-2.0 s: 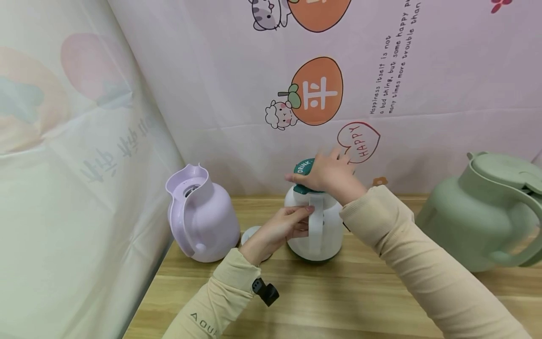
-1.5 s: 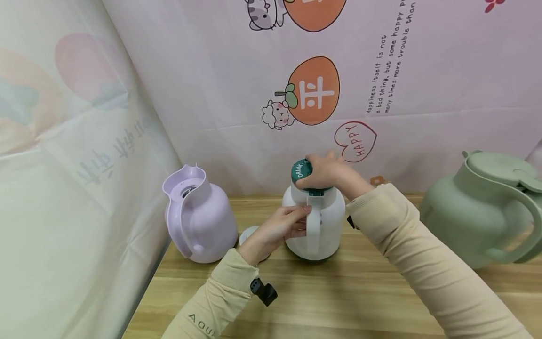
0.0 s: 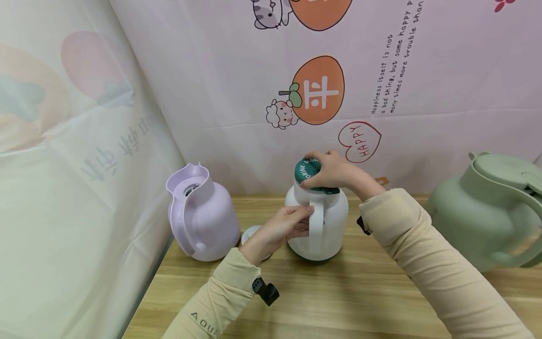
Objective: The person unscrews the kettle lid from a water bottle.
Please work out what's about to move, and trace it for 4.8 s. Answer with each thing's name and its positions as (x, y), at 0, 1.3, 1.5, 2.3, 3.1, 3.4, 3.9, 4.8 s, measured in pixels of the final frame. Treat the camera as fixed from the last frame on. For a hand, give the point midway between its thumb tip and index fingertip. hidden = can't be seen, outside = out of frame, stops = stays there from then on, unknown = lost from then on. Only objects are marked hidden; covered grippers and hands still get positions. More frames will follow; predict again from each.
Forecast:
dark green kettle lid: (313, 174) (323, 165) (330, 163) (366, 174) (375, 213) (372, 222) (367, 229) (364, 234)
right hand: (309, 170) (319, 156) (327, 152) (372, 161) (384, 197) (383, 207) (379, 216) (380, 224)

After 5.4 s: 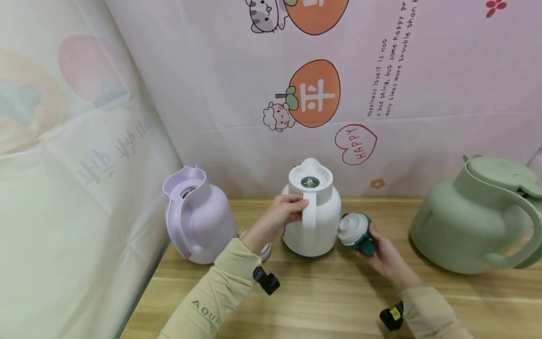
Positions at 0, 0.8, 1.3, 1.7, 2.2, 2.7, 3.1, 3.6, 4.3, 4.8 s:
right hand: (372, 222) (369, 218) (368, 221) (367, 223) (367, 226) (370, 236) (374, 240) (375, 241) (373, 245) (376, 245)

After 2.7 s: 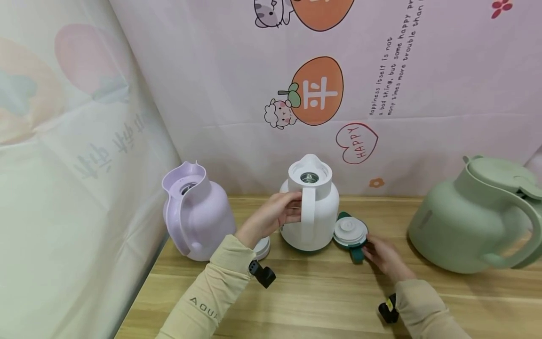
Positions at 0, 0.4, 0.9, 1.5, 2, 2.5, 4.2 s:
left hand: (311, 198) (312, 199) (312, 199) (312, 199) (312, 198) (309, 196) (459, 247)
right hand: (369, 235) (373, 239) (374, 240) (372, 244) (375, 244) (385, 239) outside

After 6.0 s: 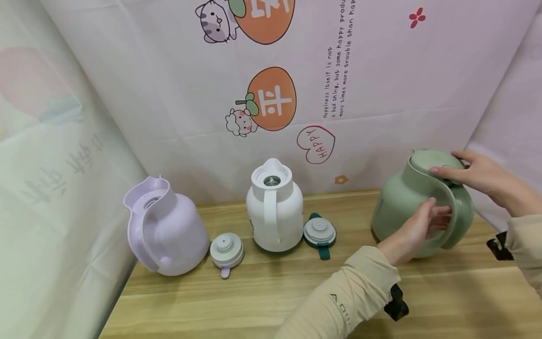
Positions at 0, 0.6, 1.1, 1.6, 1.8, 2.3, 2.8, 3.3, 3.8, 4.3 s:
sage green kettle: (421, 207) (419, 210) (418, 210) (417, 210) (415, 210) (404, 210) (391, 208) (385, 208) stops
sage green kettle lid: hidden (437, 165) (435, 166) (429, 166) (426, 165) (412, 165) (398, 165) (389, 164) stops
left hand: (450, 205) (445, 200) (444, 200) (444, 202) (442, 202) (428, 200) (414, 199) (405, 199) (399, 199) (397, 201)

